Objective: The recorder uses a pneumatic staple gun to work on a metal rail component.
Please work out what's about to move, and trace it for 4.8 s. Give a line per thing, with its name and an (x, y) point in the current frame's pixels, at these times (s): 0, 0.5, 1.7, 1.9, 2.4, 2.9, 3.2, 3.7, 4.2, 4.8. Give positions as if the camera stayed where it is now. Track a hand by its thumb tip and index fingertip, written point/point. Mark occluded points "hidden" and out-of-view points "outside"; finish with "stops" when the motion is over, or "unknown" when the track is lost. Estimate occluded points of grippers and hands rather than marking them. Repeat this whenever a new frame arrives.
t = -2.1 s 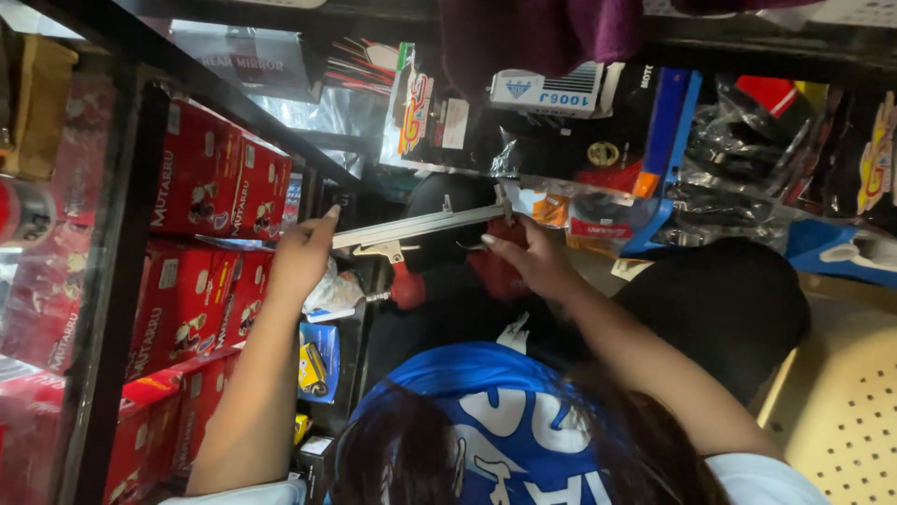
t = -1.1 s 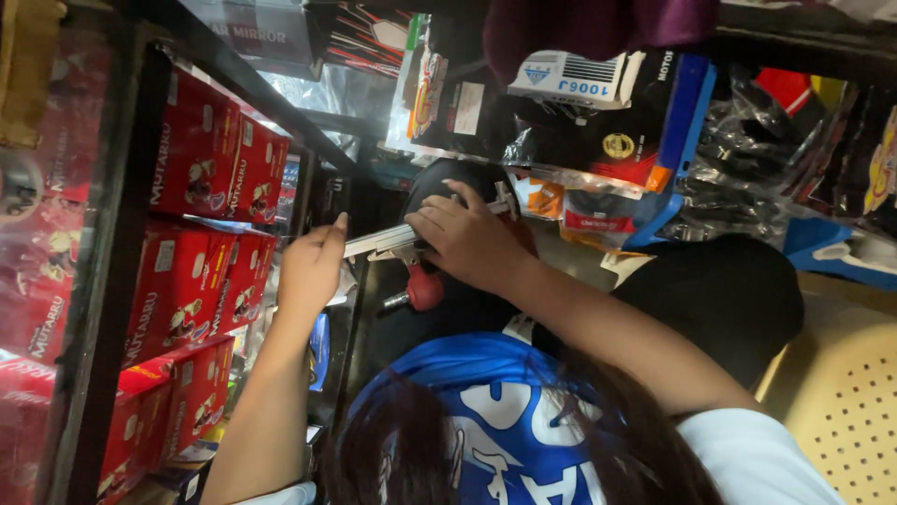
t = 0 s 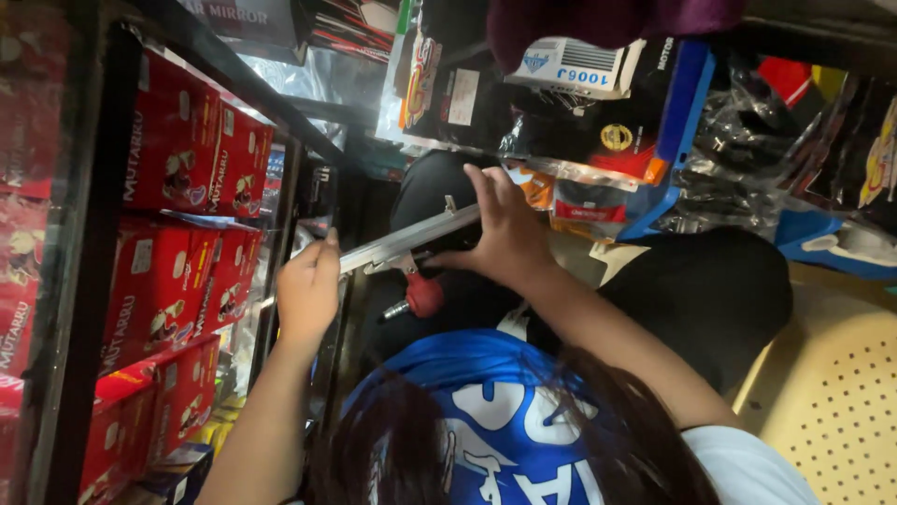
left hand: (334, 239)/(340, 262) (330, 230)/(336, 254) (375, 275)/(362, 289) (370, 276)/(359, 289) (369, 277)/(359, 288) (376, 289)/(361, 285) (377, 288)/(364, 281) (355, 253)/(348, 255) (307, 201)/(366, 202) (244, 198)/(306, 168)
right hand: (434, 256)/(465, 164) (432, 248)/(479, 160) (438, 264)/(472, 148) (434, 262)/(471, 151) (452, 267)/(465, 240) (458, 277)/(468, 240) (431, 282)/(444, 253) (413, 253)/(439, 244) (420, 248)/(445, 243) (418, 253)/(449, 249)

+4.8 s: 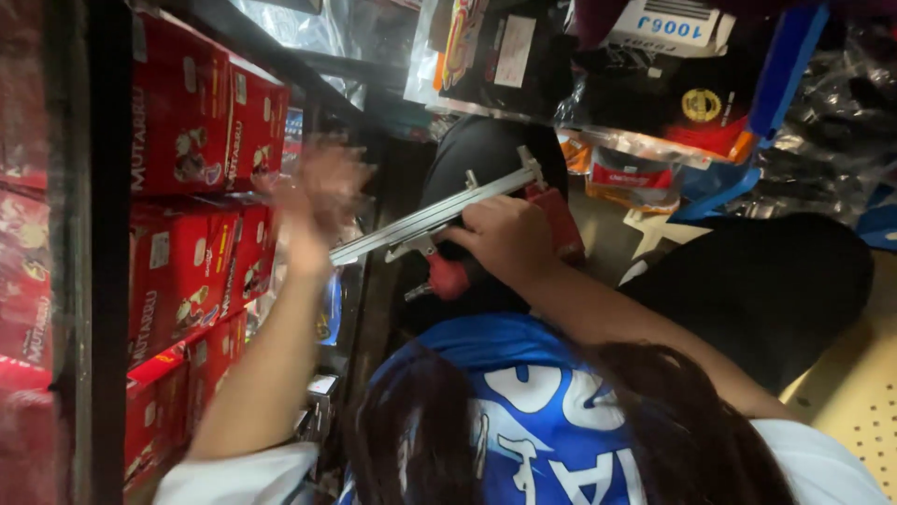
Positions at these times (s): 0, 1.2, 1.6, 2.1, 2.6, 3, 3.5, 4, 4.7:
red pneumatic staple gun with silver magazine: (448, 222) (446, 231) (448, 219) (452, 211) (454, 207) (456, 209) (474, 202) (490, 207) (503, 210)
left hand: (254, 178)/(322, 140) (302, 203)/(327, 238) (301, 197)/(327, 233) (315, 164)/(332, 203) (325, 153)/(340, 192) (374, 236)/(327, 202) (451, 218)/(455, 182) (465, 231)/(450, 198) (470, 226)/(457, 201)
right hand: (447, 238)/(481, 235) (450, 238)/(490, 239) (444, 227)/(486, 228) (448, 221)/(489, 224) (450, 218)/(491, 222) (454, 213)/(492, 219) (458, 216)/(486, 215) (544, 169)/(583, 144) (556, 192)/(579, 196)

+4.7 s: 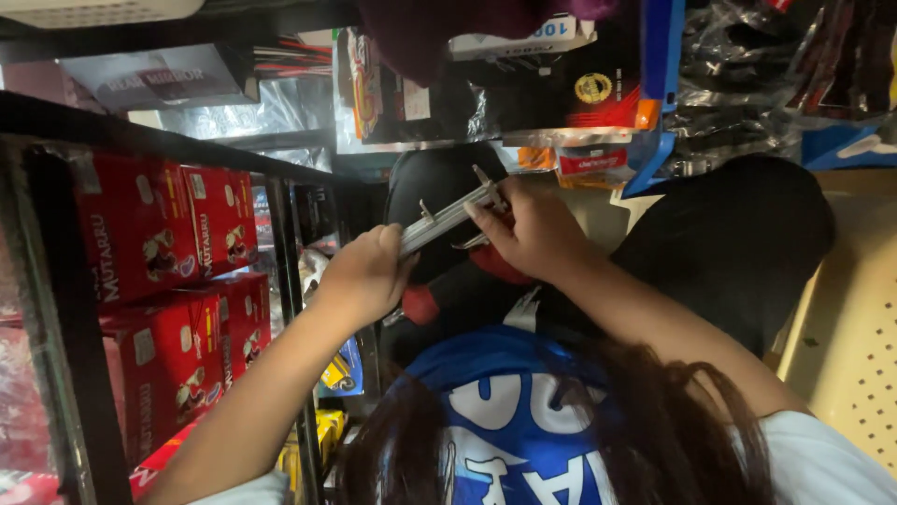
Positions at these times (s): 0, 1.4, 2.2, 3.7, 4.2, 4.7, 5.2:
red pneumatic staple gun with silver magazine: (436, 237) (416, 300) (419, 322) (413, 316) stops
left hand: (414, 258)/(397, 239) (391, 306)/(382, 275) (391, 314)/(391, 293) (394, 329)/(363, 274) (344, 322)/(323, 301) (326, 307)/(319, 305) (294, 286)/(291, 287)
right hand: (472, 209)/(501, 206) (485, 327)/(449, 296) (497, 385)/(447, 331) (492, 375)/(459, 333) (526, 363)/(477, 326) (521, 370)/(469, 331) (521, 370)/(471, 332)

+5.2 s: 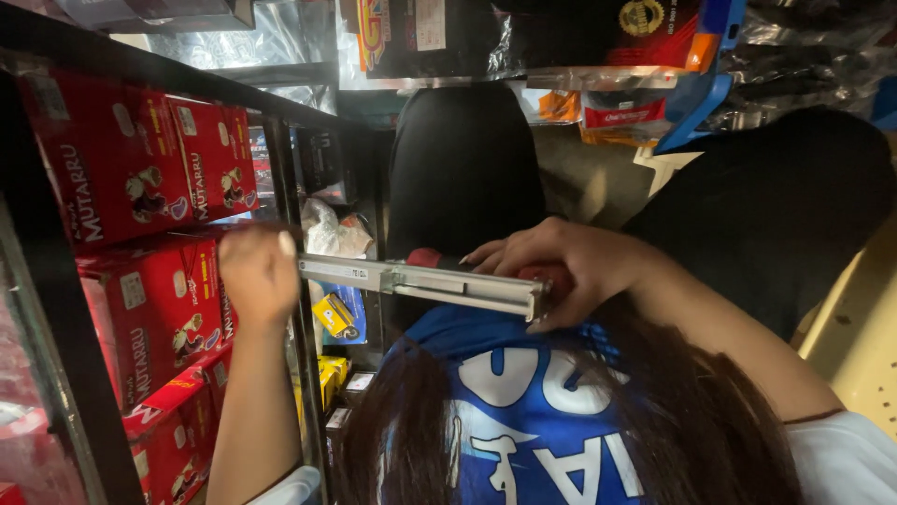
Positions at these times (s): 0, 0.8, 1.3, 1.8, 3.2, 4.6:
red pneumatic staple gun with silver magazine: (421, 281) (426, 261) (419, 270) (417, 274) (414, 259) (440, 206)
left hand: (296, 236)/(293, 238) (217, 229)/(290, 182) (200, 224)/(293, 172) (259, 190)/(327, 168) (417, 218)/(377, 177) (307, 201)/(290, 178)
right hand: (539, 336)/(486, 293) (537, 301)/(502, 254) (526, 311)/(493, 256) (511, 335)/(454, 280) (484, 349)/(485, 285) (534, 170)/(526, 172)

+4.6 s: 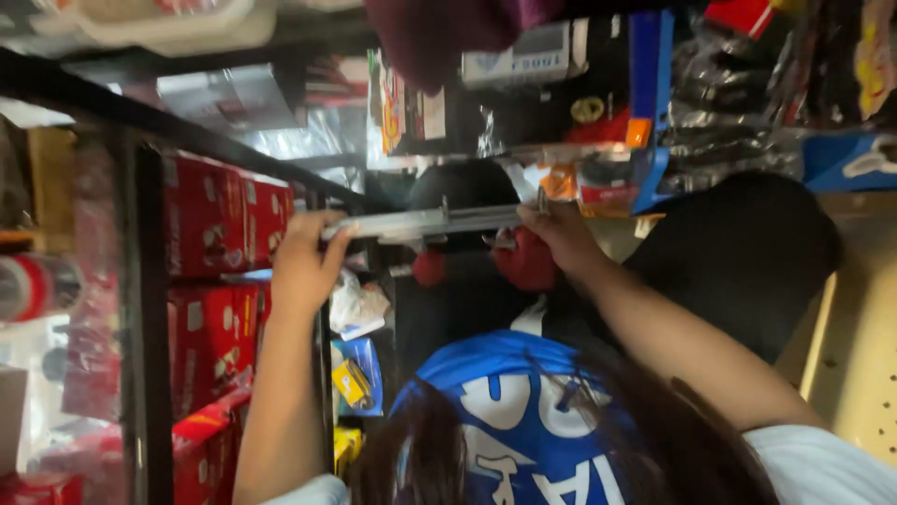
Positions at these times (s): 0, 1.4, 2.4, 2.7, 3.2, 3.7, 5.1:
red pneumatic staple gun with silver magazine: (446, 238) (496, 255) (576, 245) (538, 240) (530, 268) (539, 228) (522, 227)
left hand: (345, 227)/(335, 213) (341, 197)/(382, 168) (534, 272)/(543, 256) (514, 286)/(522, 269) (448, 294)/(390, 248) (453, 223)/(454, 239) (453, 232)/(447, 242)
right hand: (522, 214)/(517, 218) (593, 196)/(558, 229) (625, 267)/(570, 192) (534, 295)/(514, 256) (542, 301)/(518, 274) (549, 254)/(576, 211) (534, 239)/(504, 201)

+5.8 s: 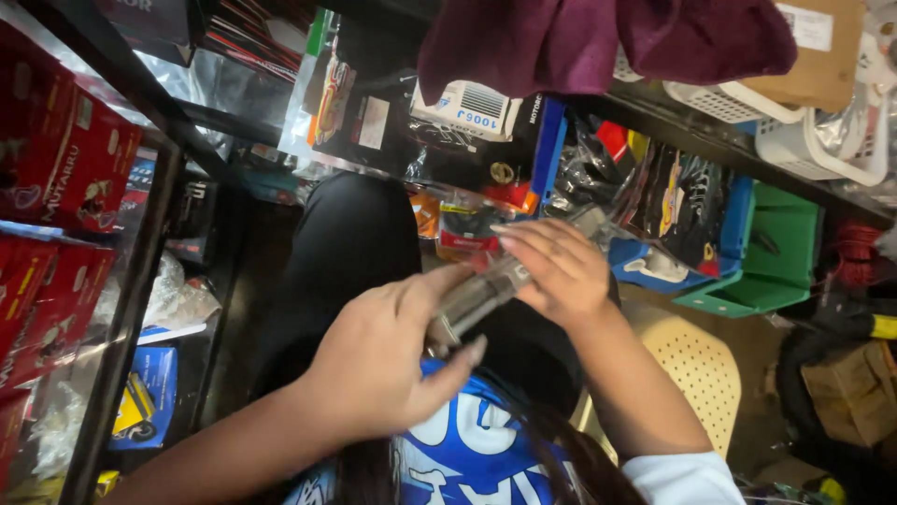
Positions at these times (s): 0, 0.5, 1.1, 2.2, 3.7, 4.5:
red pneumatic staple gun with silver magazine: (500, 279) (503, 320) (512, 303) (525, 297) (525, 301) (526, 323)
left hand: (471, 344)/(455, 258) (467, 455)/(517, 280) (513, 477)/(492, 272) outside/(493, 282) outside/(501, 281) outside/(501, 302)
right hand: (501, 275)/(509, 234) (526, 292)/(513, 253) (495, 264)/(507, 216) (510, 286)/(520, 234) (540, 293)/(552, 250) (667, 161)/(633, 168)

